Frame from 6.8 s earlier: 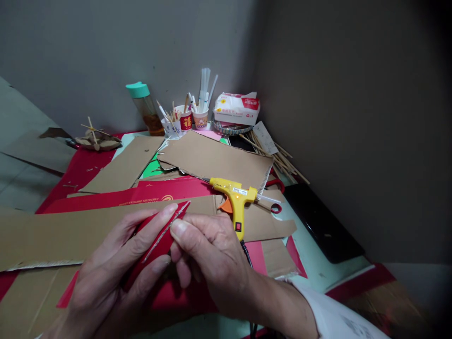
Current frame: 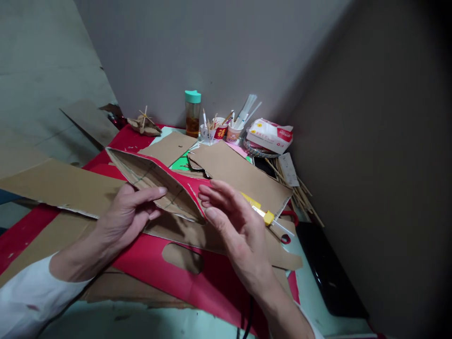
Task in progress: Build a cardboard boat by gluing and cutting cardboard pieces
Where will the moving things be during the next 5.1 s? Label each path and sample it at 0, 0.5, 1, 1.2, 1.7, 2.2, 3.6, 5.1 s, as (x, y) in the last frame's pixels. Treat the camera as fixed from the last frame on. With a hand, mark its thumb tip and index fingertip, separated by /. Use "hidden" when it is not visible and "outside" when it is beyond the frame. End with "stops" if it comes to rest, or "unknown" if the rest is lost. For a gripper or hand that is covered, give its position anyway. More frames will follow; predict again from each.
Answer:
red and brown cardboard boat hull: (158, 185) (153, 180) (164, 184) (169, 187) (184, 190) (177, 192) (153, 236) (165, 241)
left hand: (171, 195)/(151, 194) (166, 189)/(155, 188) (167, 189)/(155, 189) (175, 191)/(159, 194) (120, 153)/(121, 161) (130, 158)/(144, 174) (179, 222)/(192, 194) (179, 208)/(173, 192)
right hand: (206, 208)/(208, 186) (201, 210)/(206, 188) (206, 211)/(206, 195) (205, 213)/(196, 208) (220, 206)/(208, 206) (220, 196)/(217, 202) (201, 208)/(200, 225) (191, 223)/(190, 234)

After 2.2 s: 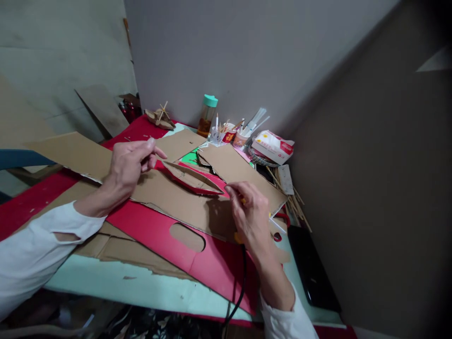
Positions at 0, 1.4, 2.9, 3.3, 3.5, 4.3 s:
red and brown cardboard boat hull: (192, 178) (172, 208) (180, 215) (188, 233) (190, 233) (192, 238)
left hand: (158, 142)/(167, 157) (196, 199)/(206, 180) (196, 188)/(190, 176) (201, 194)/(206, 193) (194, 181)/(202, 182) (196, 180)/(206, 180)
right hand: (229, 187)/(225, 193) (217, 190)/(213, 205) (203, 204)/(202, 213) (201, 200)/(198, 196) stops

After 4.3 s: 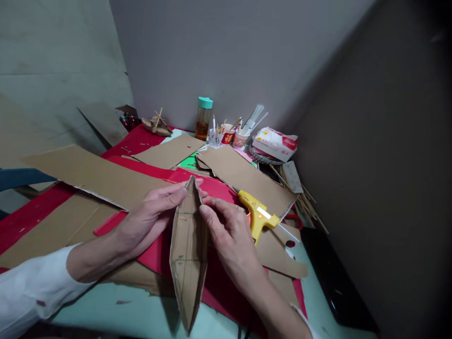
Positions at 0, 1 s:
red and brown cardboard boat hull: (189, 251) (176, 263)
left hand: (191, 184)/(203, 184) (185, 186)/(184, 187)
right hand: (201, 205)/(191, 203) (185, 220)/(184, 223)

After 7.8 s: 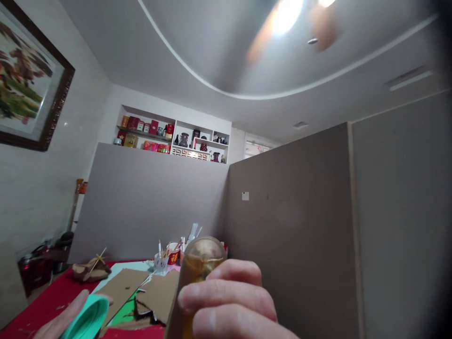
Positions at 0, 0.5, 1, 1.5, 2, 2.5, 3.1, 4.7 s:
clear tea bottle: hidden hidden hidden outside outside outside (140, 252) (146, 250)
teal bottle lid: hidden hidden (102, 298) (152, 273) (137, 296) (140, 275) (149, 224) (151, 230)

